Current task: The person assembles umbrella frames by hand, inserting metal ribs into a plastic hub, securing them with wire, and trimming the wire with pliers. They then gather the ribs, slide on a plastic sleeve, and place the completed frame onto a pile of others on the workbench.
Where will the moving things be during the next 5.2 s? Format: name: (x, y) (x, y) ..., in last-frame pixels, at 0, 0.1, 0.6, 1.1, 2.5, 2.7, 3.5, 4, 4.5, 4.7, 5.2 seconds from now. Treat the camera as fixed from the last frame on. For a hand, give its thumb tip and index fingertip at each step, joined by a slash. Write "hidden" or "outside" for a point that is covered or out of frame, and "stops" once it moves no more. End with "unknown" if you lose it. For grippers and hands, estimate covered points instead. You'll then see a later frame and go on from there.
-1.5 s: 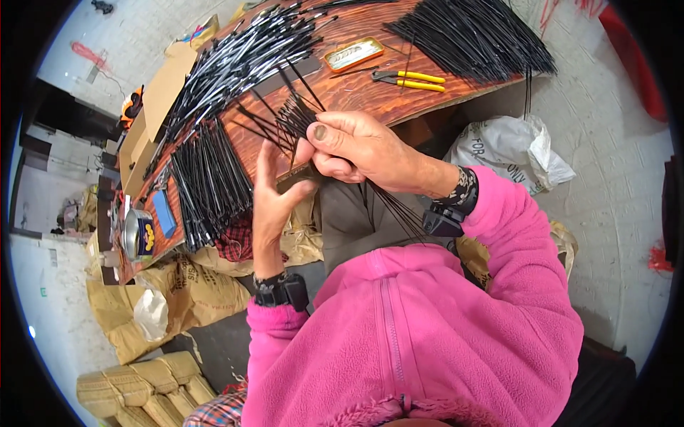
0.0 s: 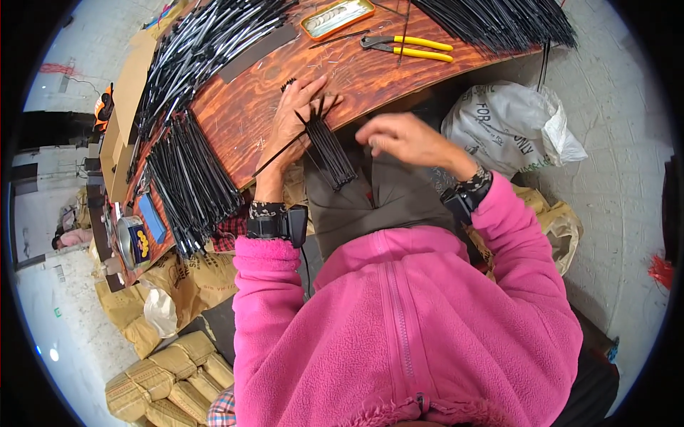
black umbrella rib frame: (318, 133) (320, 134) (316, 140) (318, 107) (307, 96) (305, 79) (319, 104) (316, 109) (314, 114) stops
left hand: (325, 111)/(334, 91) (330, 114)/(336, 89) (317, 121)/(311, 87) (314, 99)/(317, 76) (333, 153)/(321, 151) (342, 148)/(331, 149) (320, 186)/(327, 179) (293, 91)/(292, 79) (298, 99)/(297, 92) (301, 100)/(299, 92) (296, 95)/(293, 84)
right hand: (371, 149)/(361, 138) (358, 129)/(352, 116) (303, 147)/(287, 132) (300, 98)/(315, 88) (282, 83)/(299, 72) (278, 71)/(300, 58) (296, 95)/(320, 78) (299, 108)/(303, 90) (305, 116)/(306, 99) (306, 119)/(309, 105) (299, 121)/(301, 103)

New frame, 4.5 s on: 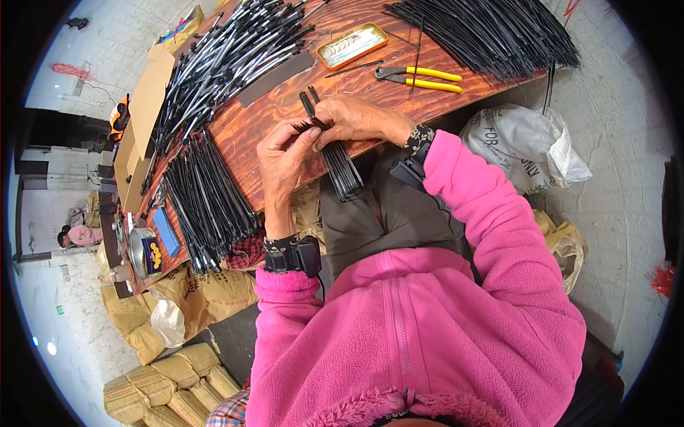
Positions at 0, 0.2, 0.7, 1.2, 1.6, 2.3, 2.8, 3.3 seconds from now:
left hand: (315, 130)/(313, 123) (317, 130)/(315, 122) (312, 126)/(310, 115) (303, 125)/(301, 119) (303, 129)/(301, 121) (302, 122)/(304, 108) (306, 118)/(304, 105) (308, 117)/(308, 106)
right hand: (321, 145)/(321, 128) (321, 148)/(324, 134) (315, 151)/(317, 132) (315, 145)/(322, 132) (316, 139)/(319, 134) (317, 141)/(325, 134) (317, 132)/(319, 125) (312, 133)/(311, 127)

